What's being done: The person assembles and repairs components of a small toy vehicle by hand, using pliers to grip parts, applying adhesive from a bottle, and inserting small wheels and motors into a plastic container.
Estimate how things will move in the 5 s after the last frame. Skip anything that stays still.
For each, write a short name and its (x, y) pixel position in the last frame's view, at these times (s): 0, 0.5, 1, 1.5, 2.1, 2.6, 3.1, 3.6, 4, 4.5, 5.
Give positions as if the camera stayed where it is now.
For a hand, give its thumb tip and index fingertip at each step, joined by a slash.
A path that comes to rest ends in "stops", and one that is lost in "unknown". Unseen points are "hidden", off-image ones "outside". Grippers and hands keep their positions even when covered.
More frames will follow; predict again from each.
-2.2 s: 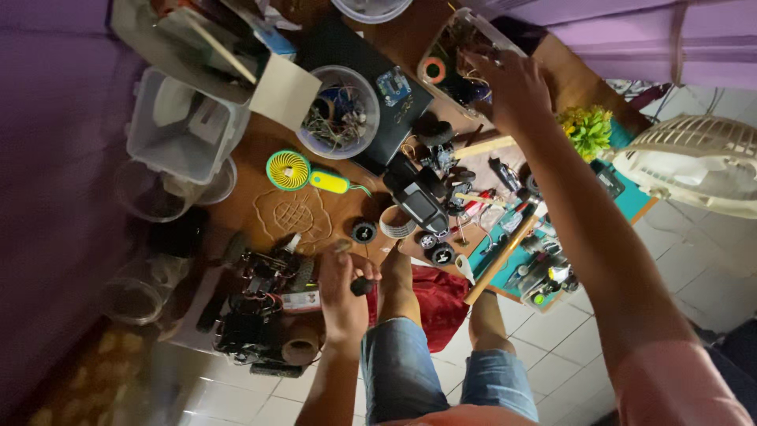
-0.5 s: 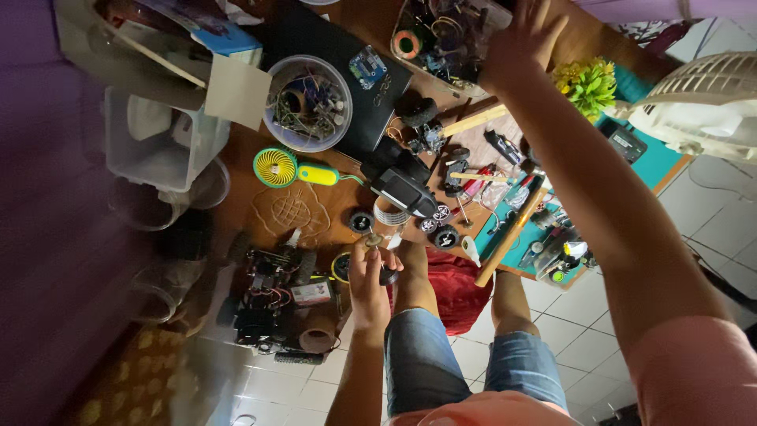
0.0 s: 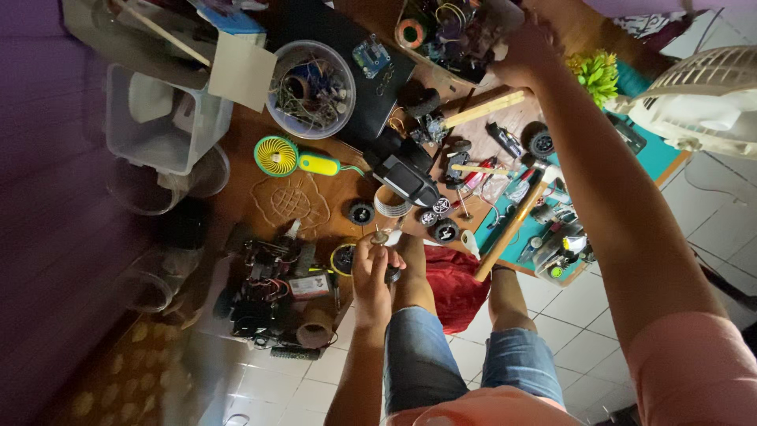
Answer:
metal axle with gear: (381, 240) (392, 261) (623, 351) (676, 365) (672, 364) (659, 365) (658, 362) (656, 355) (651, 373) (660, 392) (670, 401)
small black toy wheel with silver spokes: (393, 273) (402, 296) (593, 379) (646, 391) (644, 390) hidden hidden hidden (634, 399) outside outside
small black toy wheel with silver spokes: hidden hidden (636, 309) (659, 329) (672, 343) (683, 359) (682, 357) (672, 347) (673, 350) (673, 363) (682, 373)
left hand: (381, 248)/(386, 235) (395, 270)/(400, 258) (618, 358)/(619, 337) (668, 372)/(672, 350) (664, 374)/(666, 355) (647, 370)/(647, 354) (646, 367)/(649, 355) (653, 360)/(652, 340) (639, 361)/(641, 329) (652, 380)/(665, 346) (663, 384)/(676, 355)
right hand: (487, 69)/(505, 45) (502, 94)/(515, 48) (643, 312)/(632, 300) (677, 344)/(653, 323) (676, 360)/(676, 339) (680, 371)/(694, 355) (679, 371)/(693, 356) (664, 372)/(682, 347) (663, 371)/(683, 348) (668, 385)/(692, 361) (677, 390)/(698, 370)

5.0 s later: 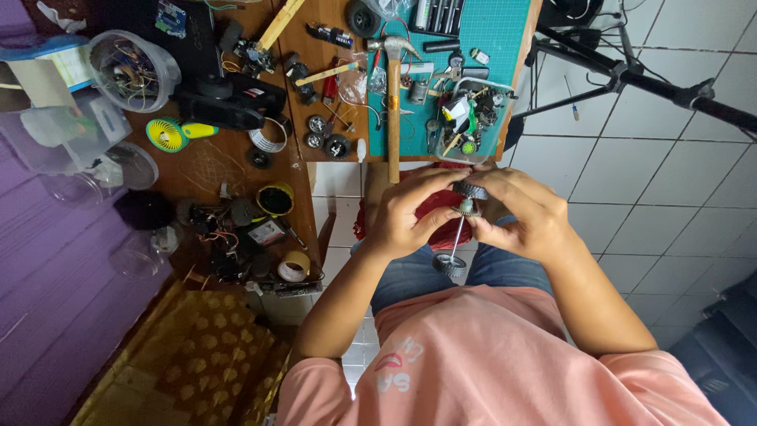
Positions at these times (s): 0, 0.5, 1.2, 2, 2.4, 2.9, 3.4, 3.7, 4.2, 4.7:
metal axle with gear: (461, 224) (467, 186) (469, 188) (448, 204) hidden hidden hidden hidden hidden (477, 210)
small black toy wheel with silver spokes: (450, 265) (438, 213) (440, 212) (432, 204) (431, 203) (438, 206) (443, 204) (444, 200) (446, 197) (437, 203)
small black toy wheel with silver spokes: (470, 189) (495, 158) (502, 160) hidden hidden hidden hidden hidden hidden (519, 214)
left hand: (460, 210)/(459, 172) (450, 229)/(446, 198) (448, 225)/(455, 195) (434, 215)/(441, 177) (432, 212)/(443, 181) (444, 219)/(445, 181) (451, 222)/(442, 185) (449, 215)/(442, 183) (445, 209)/(445, 188) (431, 208)/(446, 193)
right hand: (465, 210)/(476, 179) (479, 180)/(509, 153) (482, 180)/(513, 155) (453, 206)/(450, 194) (448, 211)/(452, 200) (455, 216)/(454, 203) (460, 212)/(458, 201) (462, 203)/(456, 196) (464, 207)/(460, 198) (574, 226)/(582, 225)

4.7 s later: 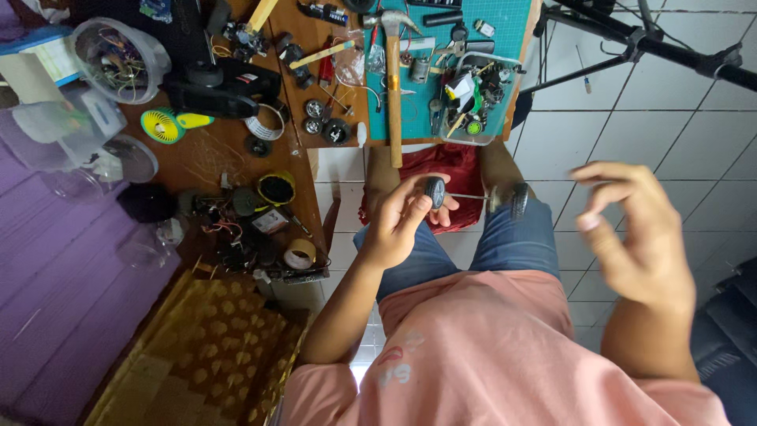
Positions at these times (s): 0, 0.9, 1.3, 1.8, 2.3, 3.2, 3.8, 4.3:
metal axle with gear: (475, 198) (499, 258) (515, 260) (528, 247) (516, 235) (506, 229) (527, 273) (516, 246)
small black toy wheel with silver spokes: (434, 192) (460, 226) (469, 234) (472, 230) (465, 224) (460, 216) (426, 216) (443, 229)
small black toy wheel with silver spokes: (519, 200) (536, 284) (558, 291) (577, 261) (569, 240) (558, 246) (584, 260) hidden
left hand: (427, 197)/(444, 181) (438, 229)/(477, 212) (457, 236)/(484, 221) (467, 239)/(482, 215) (466, 240)/(476, 201) (463, 229)/(468, 197) (395, 217)/(452, 203) (418, 230)/(463, 219)
right hand: (577, 211)/(586, 209) (522, 219)/(533, 205) (474, 244)/(489, 230) (477, 235)/(486, 226) (502, 248)/(527, 196) (518, 232)/(530, 224) (538, 254)/(538, 250) (467, 240)/(475, 222)

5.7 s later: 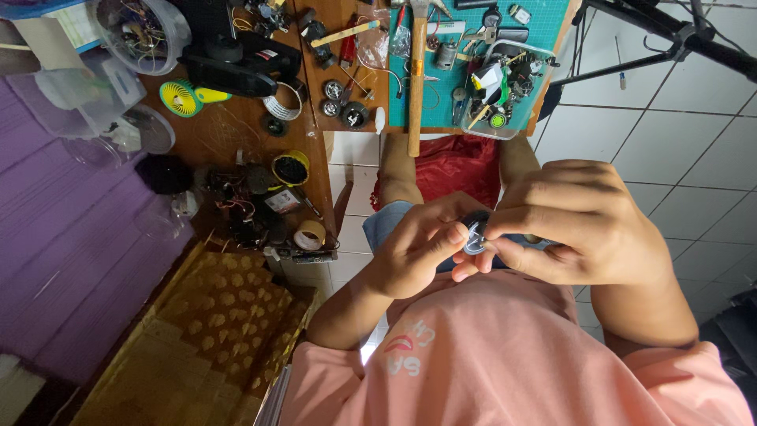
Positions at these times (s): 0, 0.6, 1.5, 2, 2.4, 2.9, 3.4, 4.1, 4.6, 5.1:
small black toy wheel with silver spokes: (475, 233) (476, 233) (496, 210) (537, 195) (533, 182) (488, 158) (388, 162) (335, 172) (332, 177) (336, 171)
small black toy wheel with silver spokes: hidden hidden (541, 213) (573, 190) (564, 183) (516, 156) (408, 157) (345, 165) (342, 171) (347, 165)
left hand: (457, 226)/(487, 234) (457, 226)/(487, 234) (479, 192)/(496, 224) (446, 134)/(435, 129) (451, 136)/(443, 128) (400, 156)/(391, 150) (356, 185)/(351, 179) (263, 221)/(265, 219) (261, 218)/(264, 225) (251, 232)/(267, 239)
right hand: (492, 239)/(495, 229) (491, 241)/(494, 231) (491, 230)/(494, 186) (520, 213)/(551, 183) (520, 198)/(543, 173) (482, 172)/(492, 146) (391, 174)/(385, 148) (336, 183)/(333, 159) (333, 188)/(331, 165) (335, 182)/(335, 157)

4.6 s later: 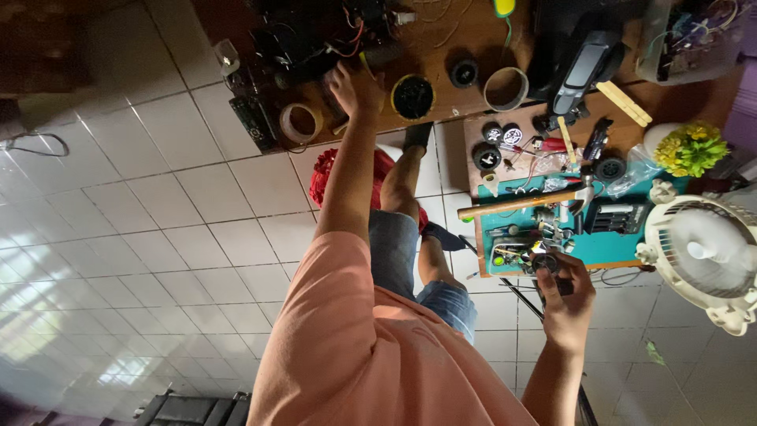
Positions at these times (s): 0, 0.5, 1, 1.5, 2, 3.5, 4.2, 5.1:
small black toy wheel with silver spokes: (544, 264) (547, 264) (548, 264) (557, 264) (528, 286) (471, 280) (466, 290) (457, 303)
small black toy wheel with silver spokes: (564, 285) (566, 286) (566, 285) (576, 287) hidden (482, 288) (470, 303) (463, 317)
yellow-handled wire stripper pliers: (364, 59) (350, 56) (346, 61) (403, 138) (469, 229) (469, 223) (455, 242) (430, 253)
left hand: (377, 74)/(359, 72) (362, 68)/(345, 82) (356, 63)/(353, 78) (357, 79)/(362, 104) (453, 242)/(462, 258) (480, 261)/(506, 236) (442, 280)/(463, 271) (438, 283)/(455, 281)
right hand: (540, 270)/(549, 257) (543, 270)/(554, 257) (544, 270)/(553, 254) (560, 271)/(561, 255) (538, 302)/(529, 276) (464, 287)/(480, 274) (455, 293)/(475, 288) (446, 305)/(467, 300)

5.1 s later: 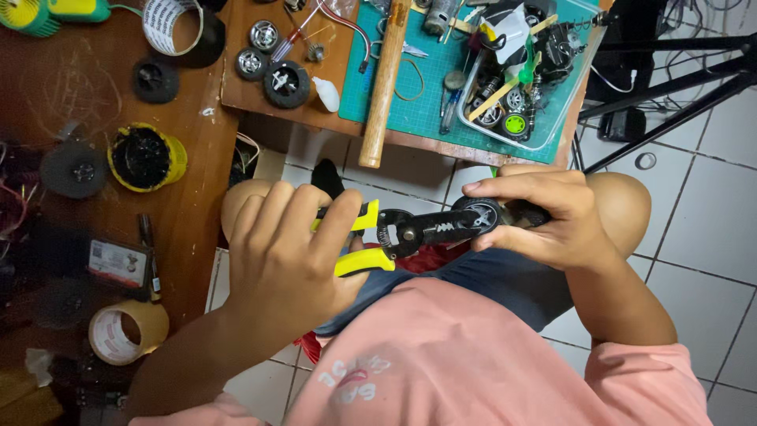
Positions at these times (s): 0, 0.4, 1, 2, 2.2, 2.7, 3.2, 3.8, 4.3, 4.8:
small black toy wheel with silver spokes: (530, 214) (528, 213) (523, 215) (520, 215) (519, 215) (517, 209) (514, 206) (512, 207) (515, 205) (525, 211)
left hand: (374, 249)/(357, 198) (374, 253)/(357, 198) (367, 266)/(358, 200) (372, 261)/(351, 206) (377, 273)/(344, 210) (383, 278)/(341, 223) (386, 288)/(343, 223) (371, 281)/(341, 237) (380, 285)/(337, 236) (378, 275)/(343, 218)
right hand: (477, 247)/(475, 184) (478, 247)/(473, 184) (476, 246)/(471, 188) (479, 248)/(462, 191) (478, 250)/(461, 192) (479, 241)/(463, 189) (482, 239)/(459, 190) (481, 241)/(458, 193) (482, 239)/(463, 185) (482, 220)/(485, 189)

